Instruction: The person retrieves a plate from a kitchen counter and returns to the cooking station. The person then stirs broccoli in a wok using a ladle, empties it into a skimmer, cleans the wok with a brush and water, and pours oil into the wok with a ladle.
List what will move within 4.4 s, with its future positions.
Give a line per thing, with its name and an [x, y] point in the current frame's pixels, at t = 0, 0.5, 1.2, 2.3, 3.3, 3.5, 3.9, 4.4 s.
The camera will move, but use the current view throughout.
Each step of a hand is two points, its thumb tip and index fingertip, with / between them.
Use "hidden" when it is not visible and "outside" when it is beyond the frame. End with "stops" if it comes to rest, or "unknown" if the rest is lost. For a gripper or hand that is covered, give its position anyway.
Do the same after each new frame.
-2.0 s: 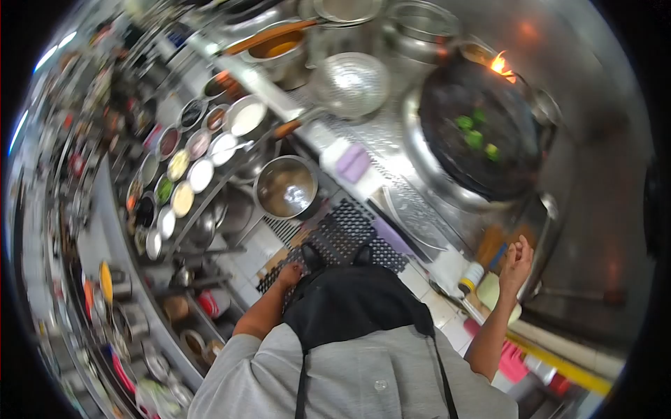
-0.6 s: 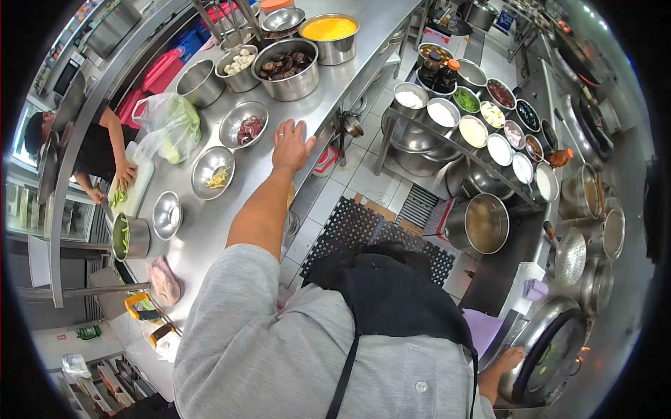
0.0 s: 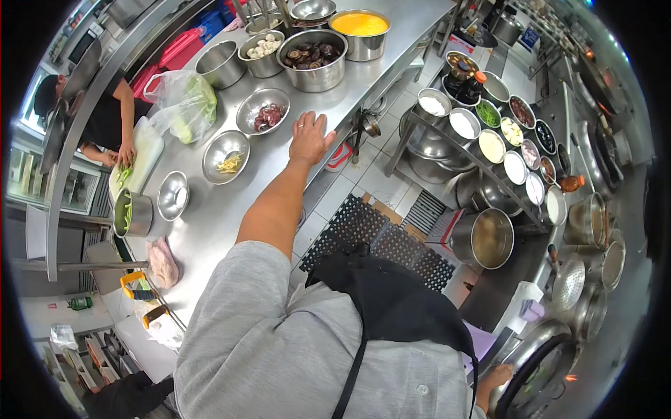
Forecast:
slice of raw red meat: hidden hidden [254, 106] [256, 106] [254, 108] [261, 109] [265, 114] [268, 116]
left hand: [333, 134]/[324, 117] [272, 103]/[267, 105] [251, 109]/[248, 106] [250, 103]/[252, 101] [252, 106]/[251, 107] [260, 108]/[257, 103] [261, 117]/[263, 107] [263, 125]/[265, 105]

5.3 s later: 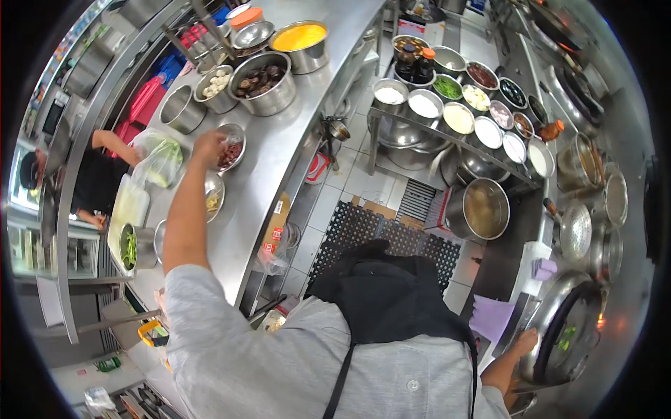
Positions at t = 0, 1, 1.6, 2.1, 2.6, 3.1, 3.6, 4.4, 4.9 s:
left hand: [222, 144]/[224, 141] [566, 197]/[570, 194] [612, 259]/[615, 256] [609, 263]/[607, 257] [607, 258]/[606, 256] [608, 268]/[609, 264] [597, 304]/[596, 302] [490, 245]/[483, 242] [412, 228]/[406, 228]
right hand: [535, 330]/[530, 336] [536, 333]/[533, 335] [538, 333]/[536, 335] [539, 332]/[537, 335] [536, 331]/[532, 336] [540, 333]/[538, 336] [551, 340]/[553, 339] [574, 321]/[573, 322] [573, 322]/[572, 324]

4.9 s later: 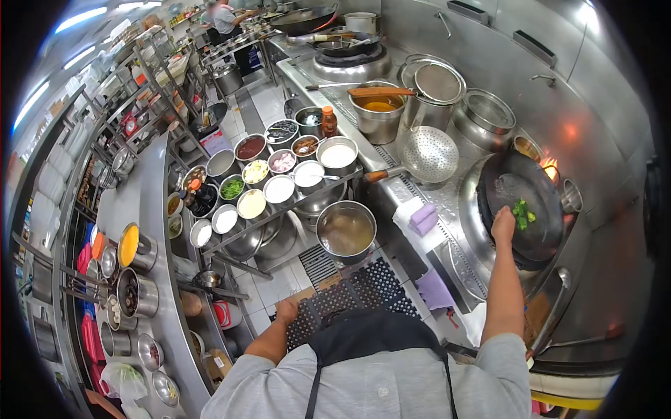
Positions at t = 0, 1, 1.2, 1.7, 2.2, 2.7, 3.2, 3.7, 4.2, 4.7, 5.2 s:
left hand: [297, 304]/[295, 307] [284, 339]/[278, 336] [287, 337]/[285, 336] [293, 358]/[293, 359] [307, 367]/[307, 369] [327, 392]/[324, 395] [314, 400]/[316, 397] [270, 385]/[267, 383] [244, 373]/[244, 373] [241, 376]/[243, 374] [237, 381]/[239, 379]
right hand: [501, 210]/[502, 212] [501, 206]/[501, 208] [499, 205]/[500, 206] [501, 205]/[502, 206] [500, 205]/[502, 205] [501, 204]/[502, 204] [453, 197]/[456, 191] [364, 285]/[363, 286] [398, 292]/[398, 293] [406, 312]/[404, 311] [400, 308]/[400, 309]

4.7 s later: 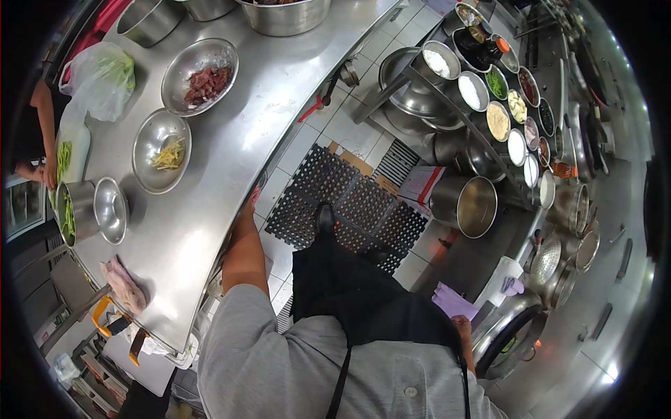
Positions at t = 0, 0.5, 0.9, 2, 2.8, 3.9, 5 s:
brown cardboard box in a clear plastic bag: hidden hidden [240, 163] [202, 161] [202, 160] [231, 183] [231, 183]
left hand: [249, 183]/[251, 181] [233, 179]/[236, 178] [236, 189]/[238, 193] [205, 192]/[211, 195] [218, 163]/[215, 165] [310, 232]/[307, 233] [313, 314]/[307, 315]
right hand: [453, 320]/[453, 318] [449, 310]/[449, 310] [419, 276]/[419, 276] [410, 250]/[409, 250] [411, 262]/[412, 262] [437, 284]/[435, 286] [445, 253]/[446, 260]

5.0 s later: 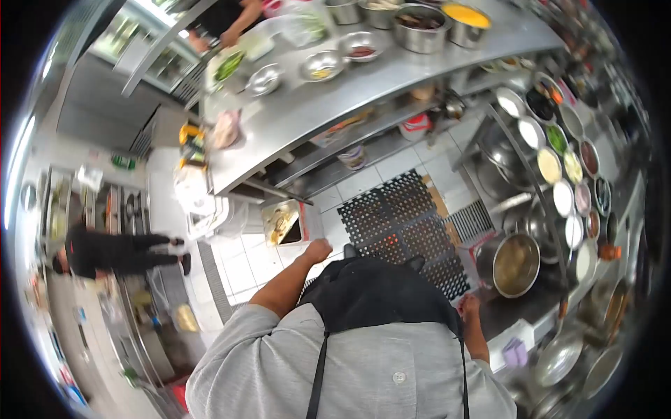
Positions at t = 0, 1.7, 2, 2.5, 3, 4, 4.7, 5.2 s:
left hand: [330, 251]/[324, 251] [205, 315]/[206, 316] [162, 269]/[163, 268] [162, 249]/[163, 250] [150, 180]/[152, 179] [172, 115]/[173, 116] [203, 64]/[205, 65] [236, 32]/[238, 33]
right hand: [469, 291]/[466, 298] [237, 256]/[239, 253] [233, 260]/[238, 262] [182, 236]/[186, 237] [157, 177]/[157, 178] [171, 77]/[174, 75] [214, 59]/[217, 58] [235, 62]/[238, 61]

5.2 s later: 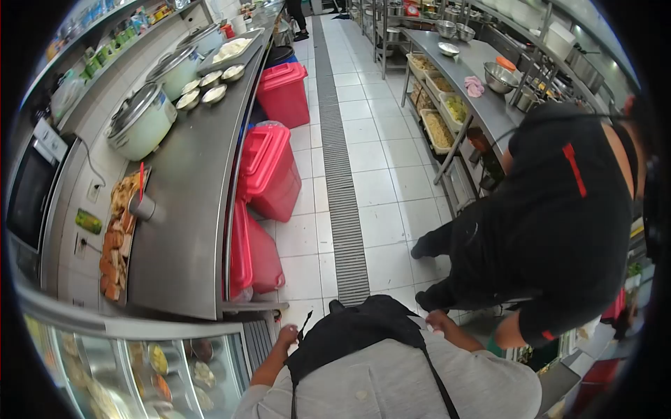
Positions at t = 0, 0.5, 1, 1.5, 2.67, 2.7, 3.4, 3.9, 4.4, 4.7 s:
left hand: [298, 329]/[298, 328] [297, 227]/[298, 224] [302, 175]/[302, 181] [313, 85]/[314, 85] [315, 39]/[316, 39] [314, 40]/[315, 41] [310, 37]/[309, 40] [315, 22]/[316, 22] [314, 22]/[315, 23] [316, 15]/[317, 16]
right hand: [432, 329]/[427, 325] [414, 252]/[408, 248] [379, 126]/[382, 130] [395, 145]/[395, 146] [364, 59]/[363, 60] [363, 57]/[363, 58] [353, 26]/[353, 27] [352, 27]/[353, 28] [349, 7]/[349, 7] outside/[347, 1]

